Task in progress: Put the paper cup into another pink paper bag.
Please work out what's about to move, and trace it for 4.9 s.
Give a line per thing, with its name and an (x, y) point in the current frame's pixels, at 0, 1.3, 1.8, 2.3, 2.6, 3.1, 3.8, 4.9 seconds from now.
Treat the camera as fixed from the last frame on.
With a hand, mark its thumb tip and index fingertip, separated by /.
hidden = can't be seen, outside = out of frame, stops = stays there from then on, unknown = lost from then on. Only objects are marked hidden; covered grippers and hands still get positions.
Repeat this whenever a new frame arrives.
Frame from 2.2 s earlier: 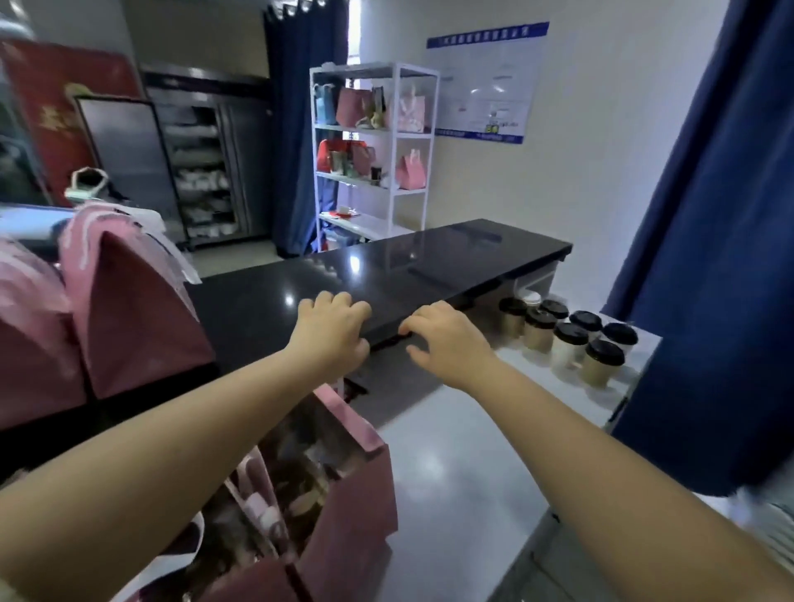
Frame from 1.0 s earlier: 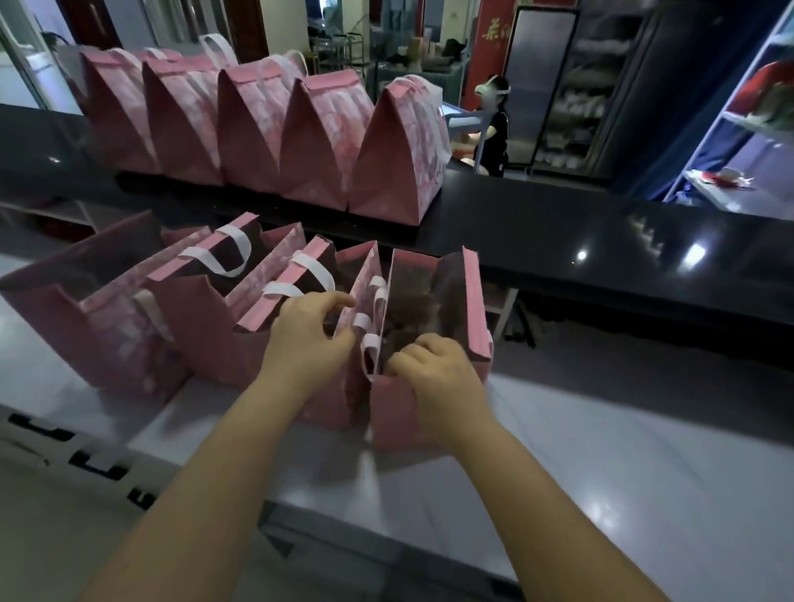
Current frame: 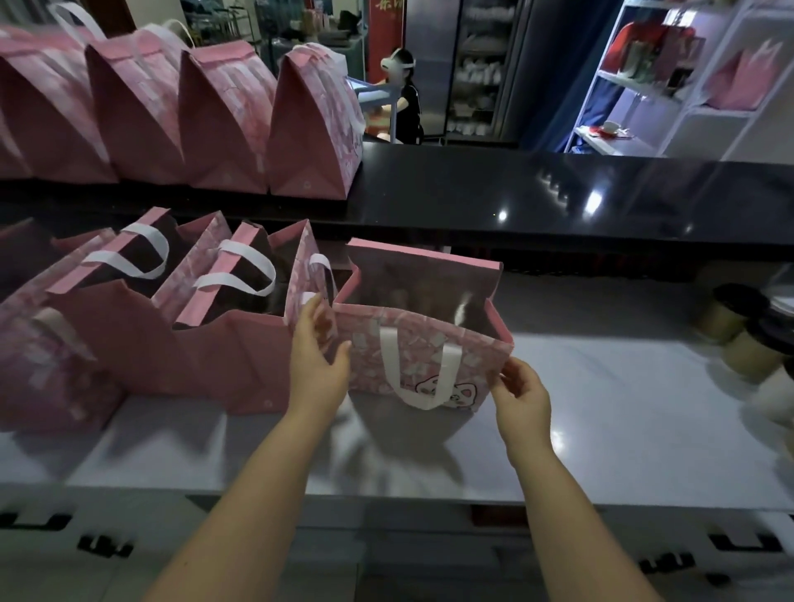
pink cat-print paper bag: (419, 335) (701, 340) stops
brown paper cup with black lid: outside outside outside outside outside outside (723, 293) (610, 348)
left hand: (346, 344)/(326, 295) (613, 363)/(618, 351) (667, 449)/(658, 427) outside outside outside (689, 297)/(698, 288) (665, 368)/(664, 264)
right hand: (490, 370)/(493, 358) (760, 384)/(778, 370) (775, 455)/(785, 429) outside outside outside (721, 315)/(718, 260) (607, 356)/(597, 317)

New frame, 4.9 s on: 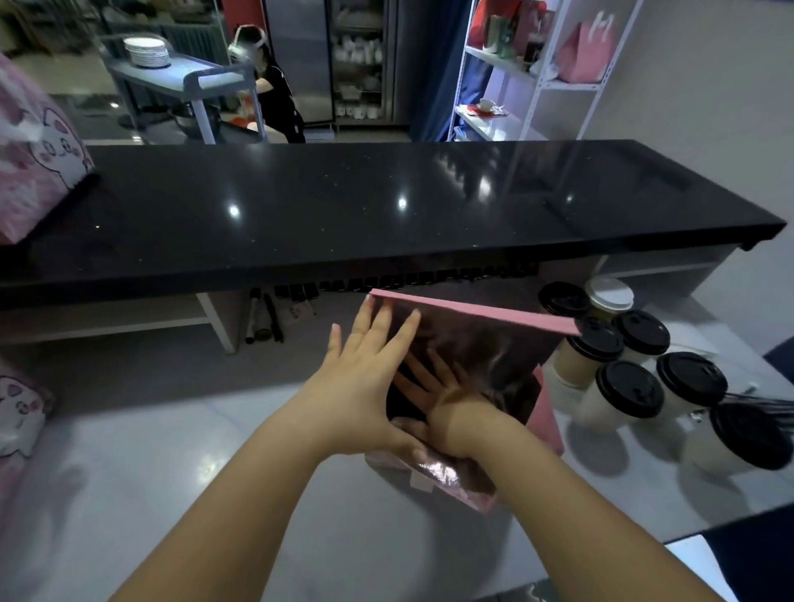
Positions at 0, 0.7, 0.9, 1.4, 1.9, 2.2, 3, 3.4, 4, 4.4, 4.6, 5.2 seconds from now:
pink cat-print paper bag: (478, 403) (469, 392) (469, 392) (469, 392) (469, 392) (469, 392) (463, 398) (462, 401) (459, 409) (463, 405) (466, 407) (450, 397)
white paper cup with black lid: (618, 397) (618, 397) (618, 397) (623, 394) (625, 365) (635, 275) (478, 361) (477, 374) (468, 405) (463, 408) hidden hidden
left hand: (426, 451)/(415, 306) (527, 328)/(522, 293) (625, 350)/(620, 327) (644, 400)/(637, 373) (650, 345)/(641, 317) (572, 294)/(572, 258) (455, 410)/(452, 287) (450, 441)/(454, 303) (452, 439)/(450, 305) (456, 439)/(459, 308) (457, 442)/(455, 310) (539, 379)/(532, 321)
right hand: (394, 418)/(386, 363) (552, 341)/(547, 306) (644, 377)/(642, 340) (638, 424)/(632, 377) (650, 398)/(648, 346) (652, 308)/(655, 237) (475, 390)/(461, 327) (485, 393)/(466, 335) (480, 420)/(458, 366) (475, 413)/(448, 360) (455, 414)/(448, 360) (570, 374)/(551, 335)

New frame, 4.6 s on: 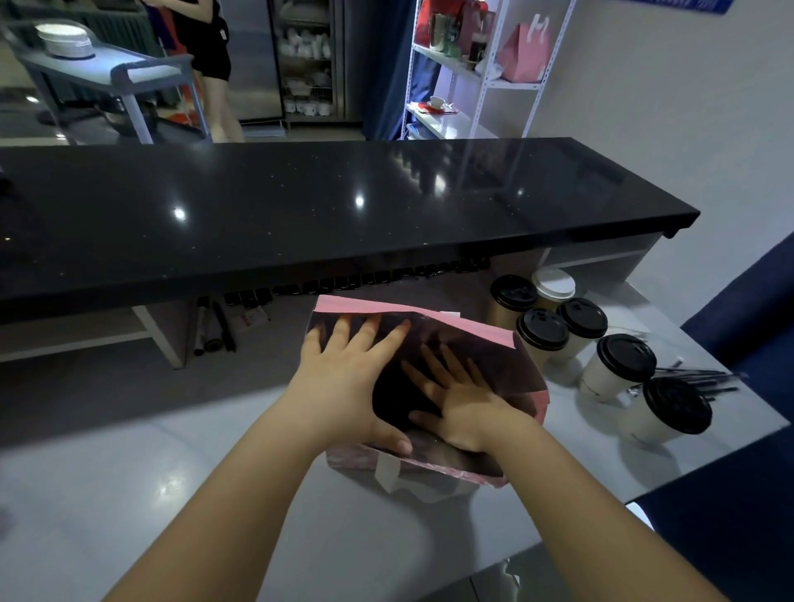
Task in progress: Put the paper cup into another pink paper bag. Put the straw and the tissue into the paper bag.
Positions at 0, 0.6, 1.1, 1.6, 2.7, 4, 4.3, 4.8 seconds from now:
wrapped black straws: hidden hidden hidden hidden (682, 367) (671, 355) (673, 331) (690, 308)
left hand: (412, 440)/(404, 310) (485, 372)/(477, 317) (783, 478)/(775, 436) outside (696, 331)/(675, 314) (708, 356)/(685, 343) (709, 342)/(684, 329) (694, 340)/(670, 323)
right hand: (412, 412)/(404, 359) (513, 365)/(495, 329) outside outside (685, 354)/(673, 356) (671, 354)/(678, 355) (680, 335)/(679, 338) (681, 321)/(677, 317)

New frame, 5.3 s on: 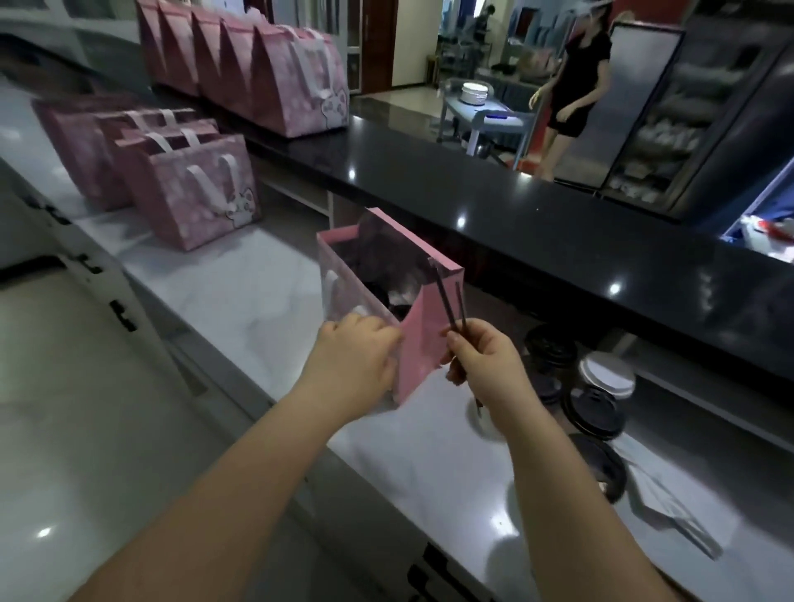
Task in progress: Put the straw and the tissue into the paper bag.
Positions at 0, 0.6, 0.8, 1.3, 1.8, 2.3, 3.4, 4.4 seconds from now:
pink cat-print paper bag: (387, 298) (387, 298) (387, 298) (388, 316) (393, 322) stops
wrapped black straws: (455, 317) (388, 200) (382, 185) (397, 251) hidden hidden hidden hidden
white tissue: (664, 490) (664, 490) (664, 490) (664, 490) (664, 490) (664, 490) (658, 462) (444, 189)
left hand: (388, 353)/(398, 332) (347, 232)/(355, 216) (357, 236)/(369, 216) (358, 250)/(385, 204) (403, 222)/(425, 210) (566, 305)/(598, 300) (667, 423)/(700, 422) (397, 203)/(416, 187)
right hand: (450, 337)/(441, 339) (385, 204)/(373, 207) (381, 198)/(369, 199) (404, 262)/(405, 267) (397, 248)/(405, 235) (622, 353)/(626, 335) (690, 473)/(683, 473) (460, 203)/(461, 192)

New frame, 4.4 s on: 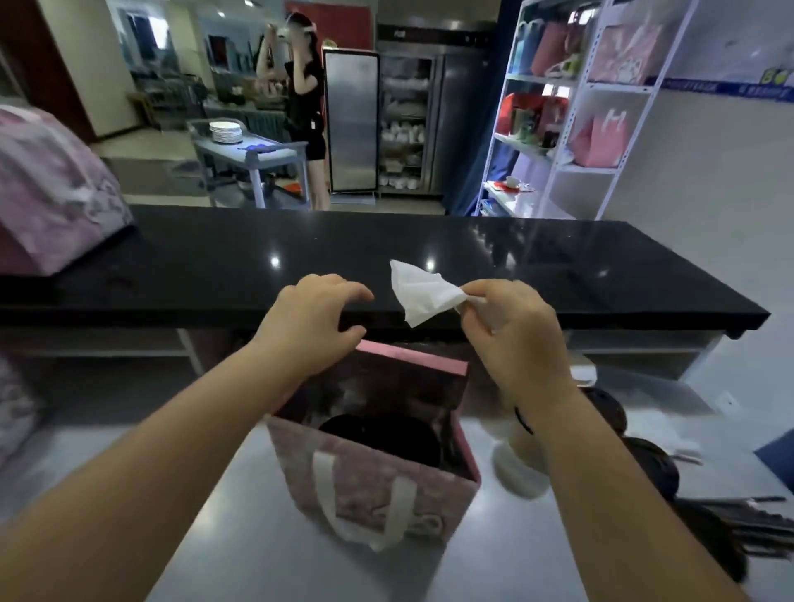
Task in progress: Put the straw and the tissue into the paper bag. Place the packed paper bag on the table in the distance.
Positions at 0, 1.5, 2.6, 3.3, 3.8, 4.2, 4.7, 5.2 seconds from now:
pink cat-print paper bag: (378, 453) (377, 450) (373, 463) (371, 472) (367, 479) (371, 474) (361, 453) (370, 438)
left hand: (361, 328)/(371, 298) (294, 427)/(295, 412) (274, 419)/(273, 415) (275, 434)/(282, 421) (318, 416)/(319, 417) (263, 416)/(276, 413) (237, 397)/(261, 384) (262, 482)/(264, 466)
right hand: (467, 307)/(462, 294) (411, 468)/(415, 432) (435, 429)/(428, 424) (420, 441)/(428, 423) (377, 422)/(374, 430) (423, 427)/(418, 429) (441, 411)/(422, 404) (415, 491)/(413, 472)

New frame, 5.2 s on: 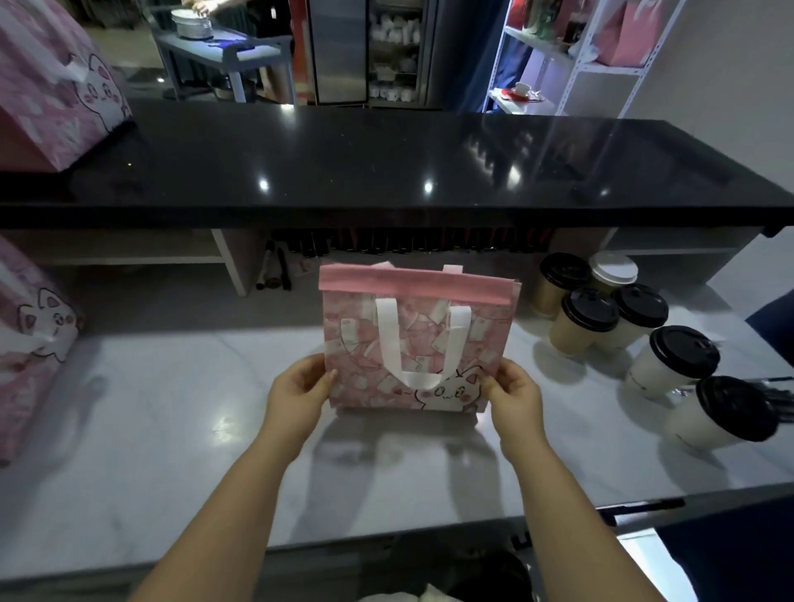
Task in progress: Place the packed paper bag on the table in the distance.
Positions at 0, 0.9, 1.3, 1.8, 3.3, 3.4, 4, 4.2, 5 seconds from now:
pink cat-print paper bag: (416, 339) (309, 320) outside hidden hidden hidden hidden hidden hidden
left hand: (334, 371)/(336, 356) (231, 429)/(229, 420) outside unknown
right hand: (480, 376)/(480, 357) (406, 331)/(398, 321) (157, 442)/(124, 447) unknown

